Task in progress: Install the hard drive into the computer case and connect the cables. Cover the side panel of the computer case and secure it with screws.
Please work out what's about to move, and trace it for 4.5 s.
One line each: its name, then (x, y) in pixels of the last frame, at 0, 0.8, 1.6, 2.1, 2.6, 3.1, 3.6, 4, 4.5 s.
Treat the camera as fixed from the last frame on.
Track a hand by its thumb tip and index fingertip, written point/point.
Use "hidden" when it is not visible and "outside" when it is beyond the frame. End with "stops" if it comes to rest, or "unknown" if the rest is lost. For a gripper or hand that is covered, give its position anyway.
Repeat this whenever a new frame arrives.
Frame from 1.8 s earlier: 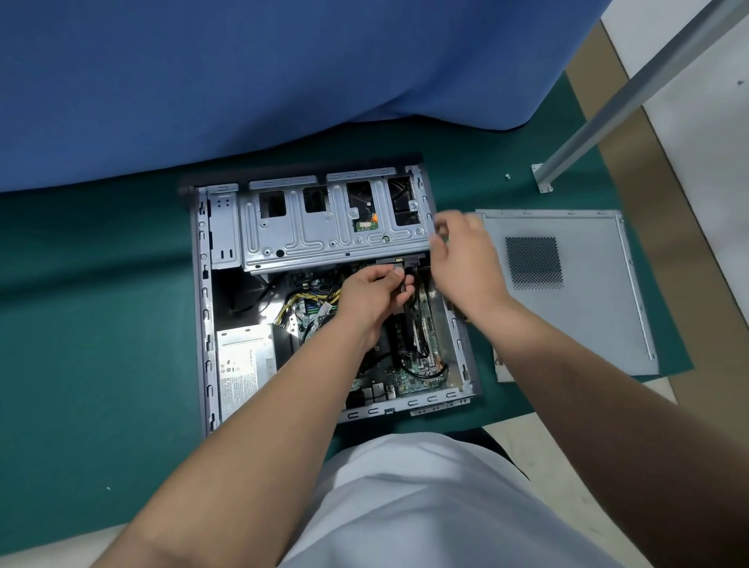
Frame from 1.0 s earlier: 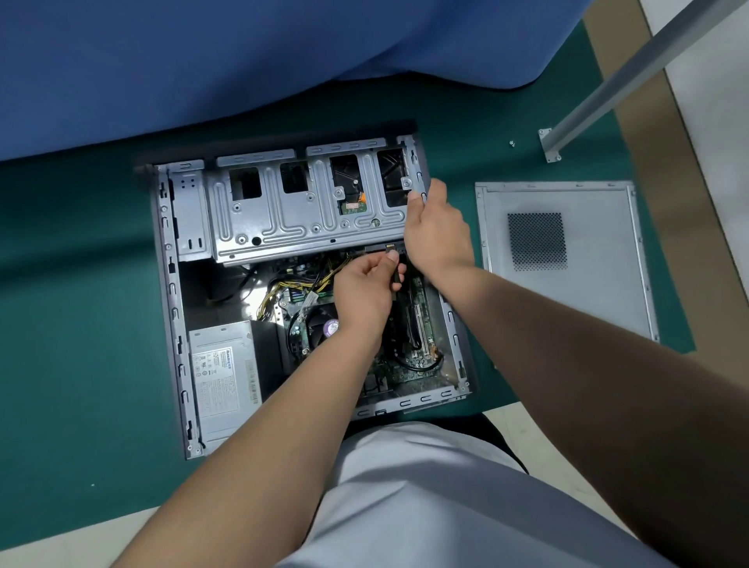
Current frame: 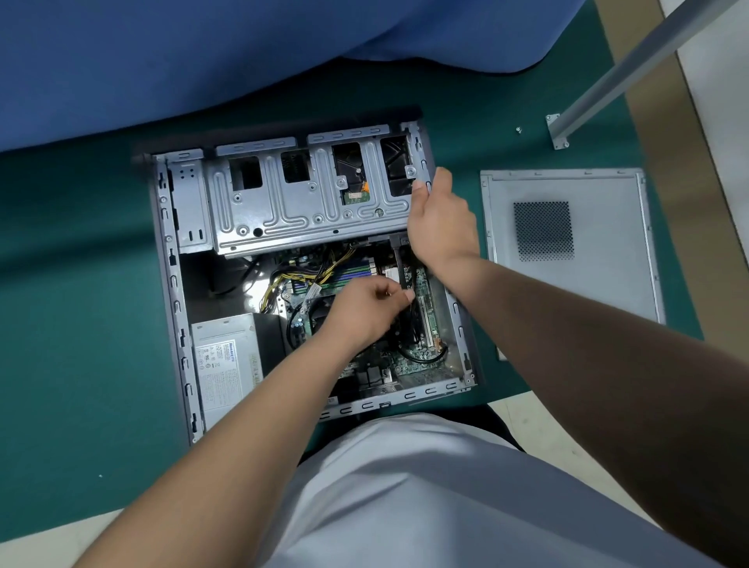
vented computer side panel: (571, 254) (571, 254) (571, 254) (571, 254) (571, 254) (571, 254) (564, 266) (567, 266) (637, 260)
black drive cable: (407, 293) (409, 308) (406, 293) stops
left hand: (411, 292)/(403, 307) (398, 316)/(400, 319) (239, 263)/(275, 207) (231, 241)/(286, 191) (250, 251)/(281, 194) (478, 226)/(490, 190) (530, 305)/(525, 290) (549, 305)/(547, 291) (681, 259)/(637, 237)
right hand: (423, 184)/(432, 188) (423, 183)/(434, 187) (432, 284)/(440, 228) (453, 303)/(445, 233) (444, 290)/(448, 227) (530, 241)/(520, 227) (659, 294)/(666, 285) (644, 273)/(656, 282) outside/(715, 253)

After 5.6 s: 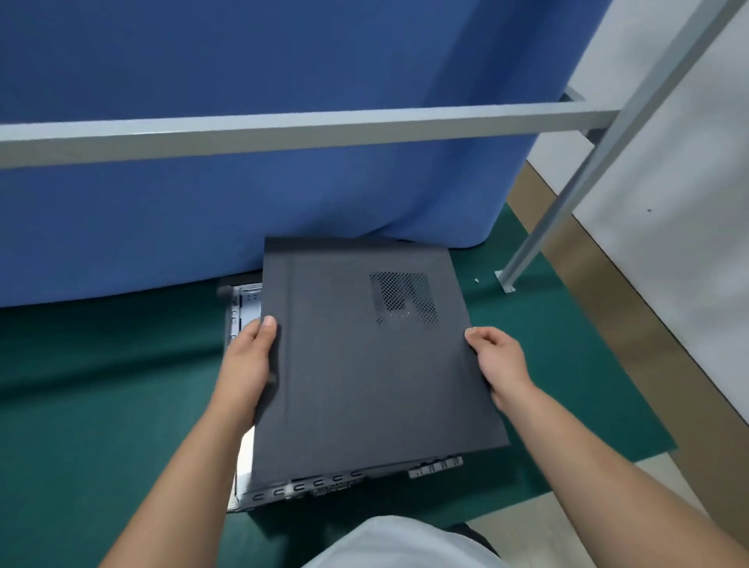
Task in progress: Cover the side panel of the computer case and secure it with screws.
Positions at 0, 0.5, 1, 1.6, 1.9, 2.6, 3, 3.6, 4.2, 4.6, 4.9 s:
vented computer side panel: (369, 357) (336, 380) (335, 381) (334, 377) (333, 375) (333, 368) (336, 371) (330, 372) (330, 372) (328, 367) (328, 367)
left hand: (267, 320)/(282, 332) (231, 353)/(227, 375) (224, 364)/(222, 371) (271, 349)/(246, 321) (272, 347)/(248, 320) (271, 393)/(253, 364) (270, 499)/(230, 454) (252, 498)/(213, 453) (250, 481)/(219, 443) (261, 399)/(212, 382) (262, 394)/(215, 382)
right hand: (464, 332)/(460, 340) (430, 347)/(430, 358) (419, 350)/(440, 344) (396, 343)/(407, 311) (396, 340)/(406, 309) (407, 387)/(417, 353) (434, 454)/(436, 411) (431, 452)/(429, 414) (428, 442)/(433, 409) (381, 388)/(408, 346) (377, 381)/(404, 342)

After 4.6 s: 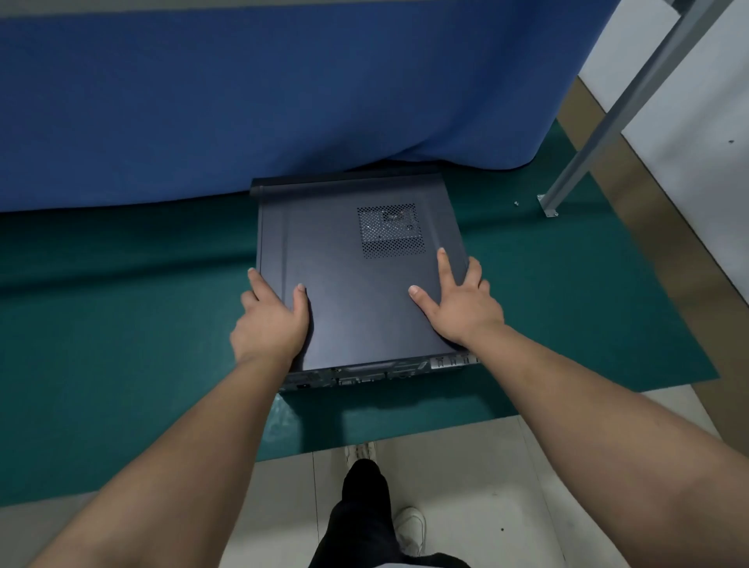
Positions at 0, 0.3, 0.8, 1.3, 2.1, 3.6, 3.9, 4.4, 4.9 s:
yellow and green screwdriver: (474, 284) (474, 284) (474, 284) (474, 284) (474, 284) (474, 284) (474, 284) (474, 284) (478, 268)
small metal screw: hidden hidden hidden hidden (530, 205) (473, 214) (471, 218) (451, 221) (447, 221)
left hand: (297, 287)/(252, 270) (298, 283)/(254, 272) (301, 282)/(265, 266) (375, 241)/(371, 225) (446, 189)/(443, 181) (469, 213)/(470, 207) (467, 219)/(470, 214) (442, 216)/(443, 216) (438, 220)/(442, 219)
right hand: (415, 286)/(445, 250) (411, 280)/(441, 246) (420, 278)/(448, 245) (473, 250)/(472, 236) (525, 203)/(528, 206) (471, 218)/(470, 212) (469, 223)/(467, 219) (483, 266)/(481, 264) (480, 276)/(482, 285)

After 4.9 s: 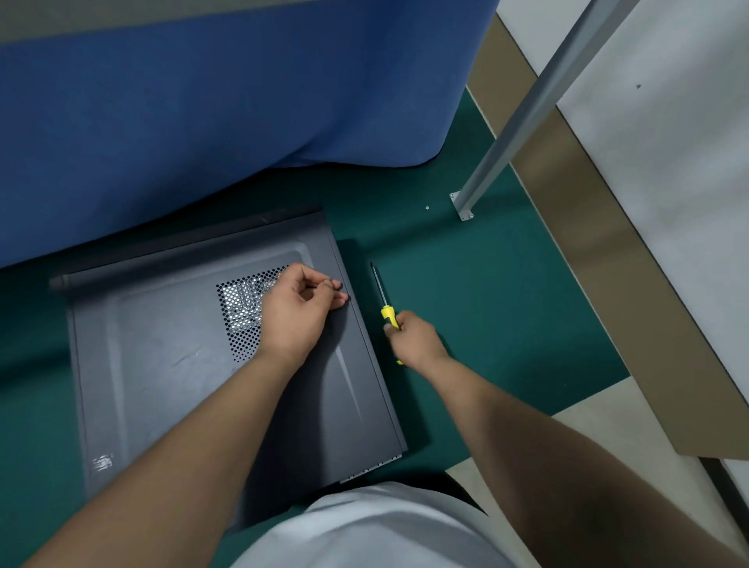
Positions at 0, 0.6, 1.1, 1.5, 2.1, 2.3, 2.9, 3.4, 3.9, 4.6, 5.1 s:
yellow and green screwdriver: (389, 313) (365, 360) (362, 396) (361, 413) (370, 501) (403, 552) outside (424, 565) (421, 560) (424, 563) outside
small metal screw: (336, 287) (296, 312) (291, 339) (287, 360) (314, 414) (353, 451) (395, 484) (394, 474) (389, 470) (390, 474) (391, 480)
left hand: (325, 286)/(328, 287) (298, 318)/(293, 308) (293, 346)/(299, 329) (289, 364)/(287, 363) (319, 415)/(326, 414) (356, 455)/(364, 453) (389, 486)/(399, 480) (394, 470)/(401, 468) (369, 488)/(374, 467) (373, 474)/(378, 424) (375, 477)/(379, 424)
right hand: (391, 326)/(395, 335) (366, 361)/(378, 372) (363, 395)/(373, 405) (364, 416)/(379, 414) (364, 505)/(375, 505) (403, 550)/(402, 556) outside (422, 560)/(410, 556) (421, 556)/(407, 552) (424, 553)/(410, 559) (411, 565)/outside

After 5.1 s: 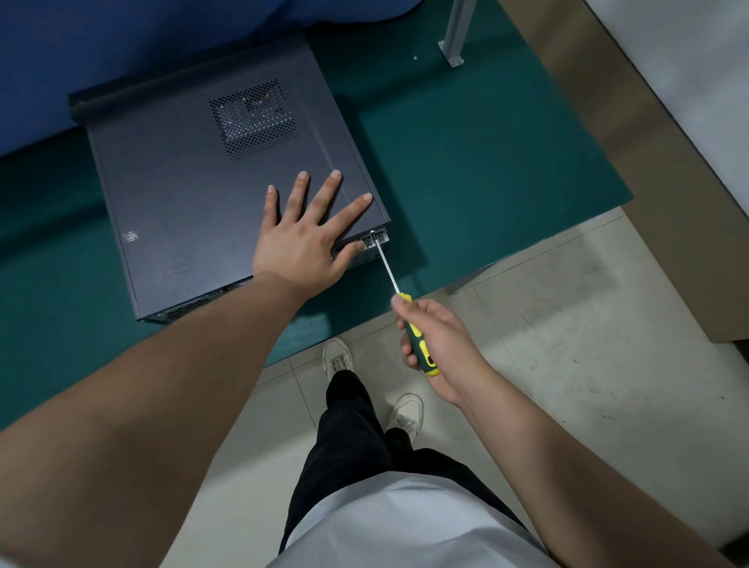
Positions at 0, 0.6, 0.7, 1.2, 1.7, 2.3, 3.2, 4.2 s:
yellow and green screwdriver: (403, 300) (401, 302) (401, 302) (404, 300) (406, 299) (403, 302) (399, 301) (429, 156)
left hand: (359, 238)/(359, 190) (359, 238)/(358, 190) (359, 237)/(358, 189) (359, 238)/(358, 190) (359, 238)/(359, 191) (359, 238)/(359, 190) (359, 238)/(359, 190) (339, 182)/(346, 170)
right hand: (394, 300)/(398, 315) (400, 295)/(392, 316) (407, 290)/(386, 316) (405, 291)/(392, 311) (396, 297)/(398, 311) (387, 304)/(399, 312) (390, 300)/(390, 319) (404, 154)/(399, 174)

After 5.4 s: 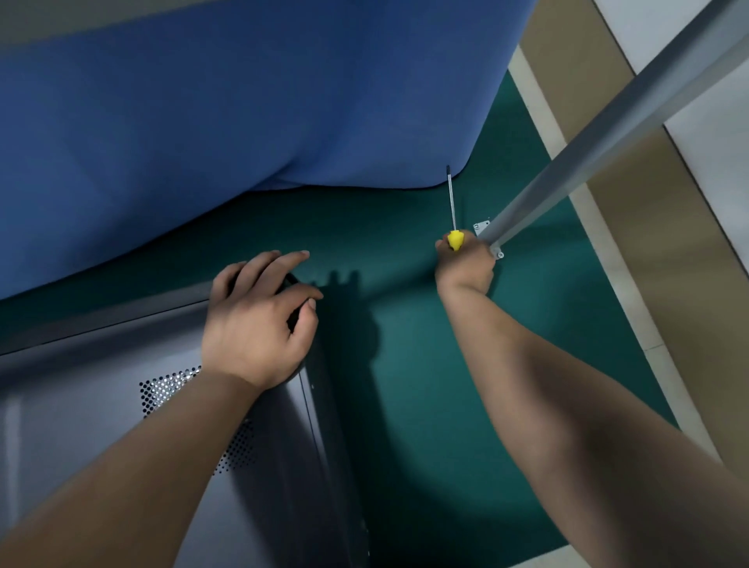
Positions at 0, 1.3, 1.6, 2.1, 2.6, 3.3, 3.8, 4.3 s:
yellow and green screwdriver: (455, 239) outside outside outside outside outside outside outside
left hand: (304, 300)/(312, 298) outside outside outside outside outside outside outside
right hand: (447, 242)/(448, 242) outside outside outside outside outside outside outside

